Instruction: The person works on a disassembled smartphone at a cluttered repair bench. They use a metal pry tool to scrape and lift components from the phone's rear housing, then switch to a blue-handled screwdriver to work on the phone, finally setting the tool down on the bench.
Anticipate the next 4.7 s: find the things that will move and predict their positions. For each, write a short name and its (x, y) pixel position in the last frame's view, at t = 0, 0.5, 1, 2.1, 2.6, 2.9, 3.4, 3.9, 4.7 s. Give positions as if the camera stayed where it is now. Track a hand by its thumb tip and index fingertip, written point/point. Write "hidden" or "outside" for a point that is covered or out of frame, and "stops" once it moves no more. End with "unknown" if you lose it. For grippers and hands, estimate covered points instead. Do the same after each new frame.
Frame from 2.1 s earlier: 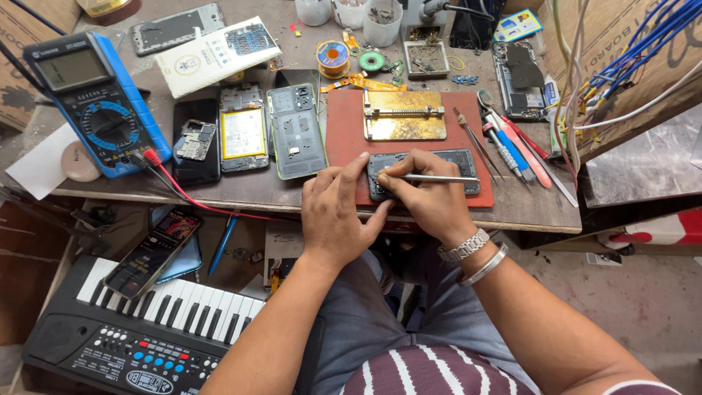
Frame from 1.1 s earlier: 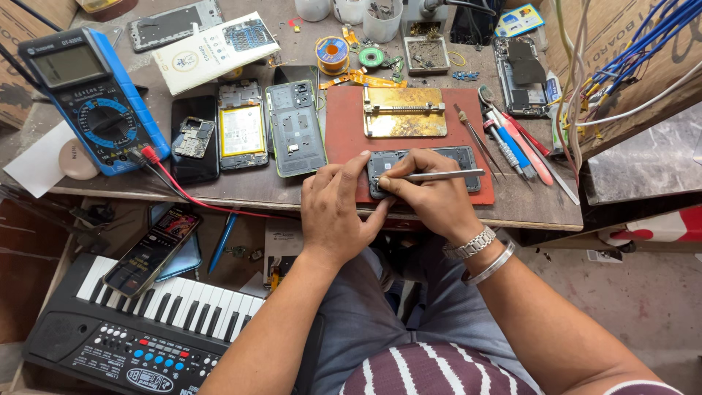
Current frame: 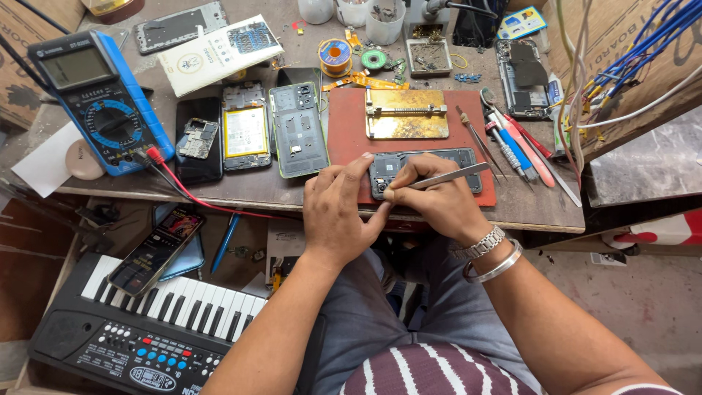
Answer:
silver metal tweezers: (441, 179) (475, 196) (481, 232) (473, 213) (446, 203) (450, 198) (446, 192) (441, 194) (437, 198)
left hand: (387, 204)/(368, 155) (383, 198)/(368, 174) (379, 211)/(352, 219) (403, 252)/(369, 240) (375, 203)/(365, 182) (375, 199)/(369, 183) (373, 199)/(365, 188) stops
right hand: (388, 195)/(396, 192) (426, 192)/(440, 187) (430, 236)/(439, 225) (432, 215)/(438, 206) (409, 208)/(405, 198) (417, 204)/(412, 197) (410, 202)/(407, 193) (407, 203)/(405, 194) (402, 204)/(400, 195)

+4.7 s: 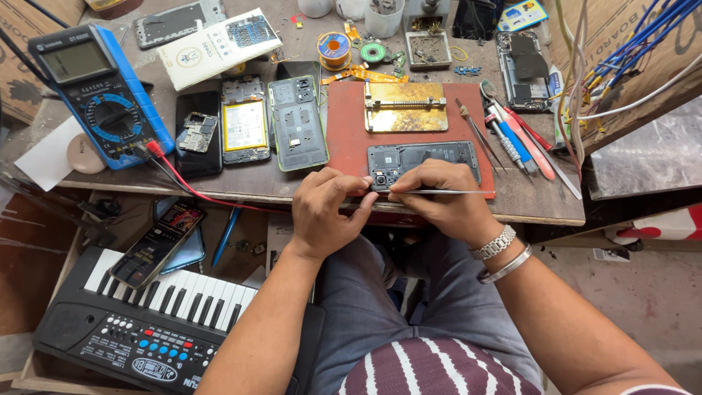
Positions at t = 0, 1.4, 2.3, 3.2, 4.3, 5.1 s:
silver metal tweezers: (437, 192) (438, 168) (435, 164) (447, 180) (429, 182) (428, 170)
right hand: (402, 198)/(399, 189) (394, 187)/(398, 182) (388, 185)/(396, 180) (398, 190)/(401, 185) (394, 183)/(399, 175) (396, 172)/(396, 162)

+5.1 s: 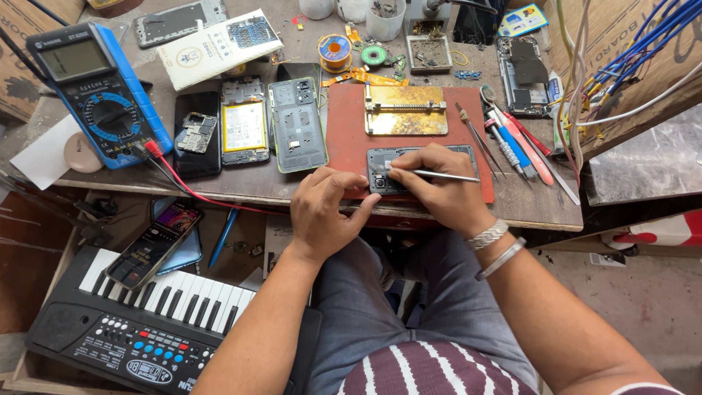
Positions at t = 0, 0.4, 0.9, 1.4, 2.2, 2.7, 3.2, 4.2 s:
silver metal tweezers: (428, 173) (420, 175) (427, 158) (431, 140) (429, 159) (431, 174) (437, 174) (435, 154)
right hand: (395, 175)/(395, 164) (390, 171)/(394, 162) (396, 154)/(402, 151) (396, 143)/(402, 143) (392, 164)/(399, 162) (394, 181)/(396, 179) (397, 189)/(401, 184) (395, 172)/(402, 175)

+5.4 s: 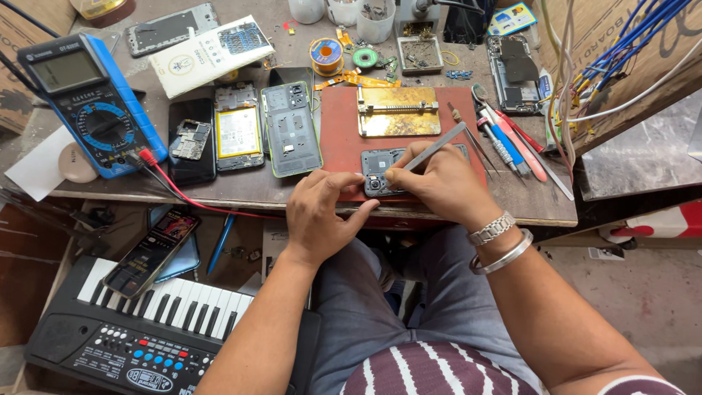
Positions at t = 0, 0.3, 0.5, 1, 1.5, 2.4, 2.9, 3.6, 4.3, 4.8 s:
silver metal tweezers: (427, 154) (434, 150) (434, 150) (434, 151) (465, 179) (462, 191) (458, 194) (459, 194) (453, 168) (442, 151)
left hand: (375, 200)/(358, 176) (375, 200)/(360, 177) (374, 200)/(359, 177) (374, 200)/(361, 184) (381, 195)/(363, 184) (369, 197)/(358, 178) (368, 195)/(357, 161) (356, 193)/(348, 153) (359, 190)/(351, 174) (373, 198)/(356, 175)
right hand: (391, 175)/(398, 179) (396, 173)/(403, 176) (397, 172)/(405, 176) (396, 171)/(403, 175) (423, 183)/(431, 183) (427, 192)/(428, 188) (422, 196)/(425, 193) (422, 196)/(426, 192) (415, 190)/(414, 180) (404, 180)/(408, 178)

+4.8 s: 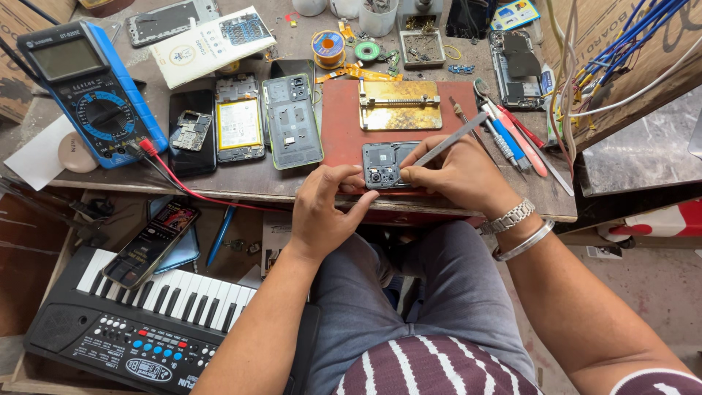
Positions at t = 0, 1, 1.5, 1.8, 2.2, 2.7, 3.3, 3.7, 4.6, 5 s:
silver metal tweezers: (443, 146) (428, 135) (418, 134) (421, 135) stops
right hand: (405, 174)/(409, 173) (392, 164)/(396, 167) (388, 165)/(392, 166) (388, 165)/(392, 165) (387, 165)/(390, 165) stops

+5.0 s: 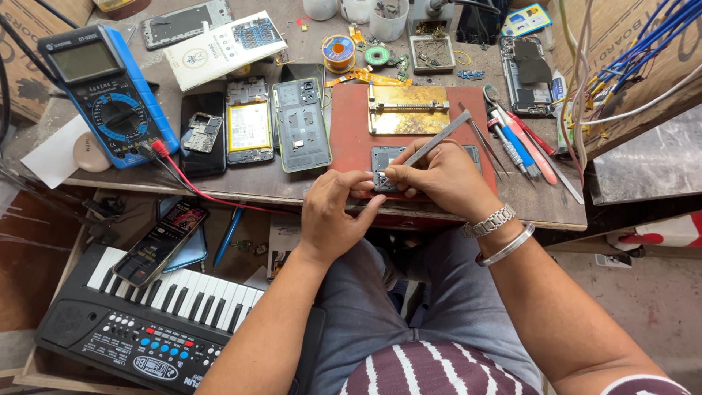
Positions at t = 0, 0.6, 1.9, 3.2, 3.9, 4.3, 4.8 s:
silver metal tweezers: (429, 145) (429, 145) (429, 146) (430, 145) (432, 147) (460, 157) (474, 168)
left hand: (381, 196)/(368, 175) (380, 195)/(368, 174) (380, 196)/(368, 175) (380, 195)/(368, 175) (380, 195)/(368, 174) (376, 195)/(370, 175) (375, 205)/(371, 204)
right hand: (391, 170)/(393, 172) (391, 169)/(393, 172) (391, 169)/(394, 171) (392, 169)/(395, 171) (393, 172)/(398, 174) (416, 168)/(423, 170) (432, 175)/(438, 174)

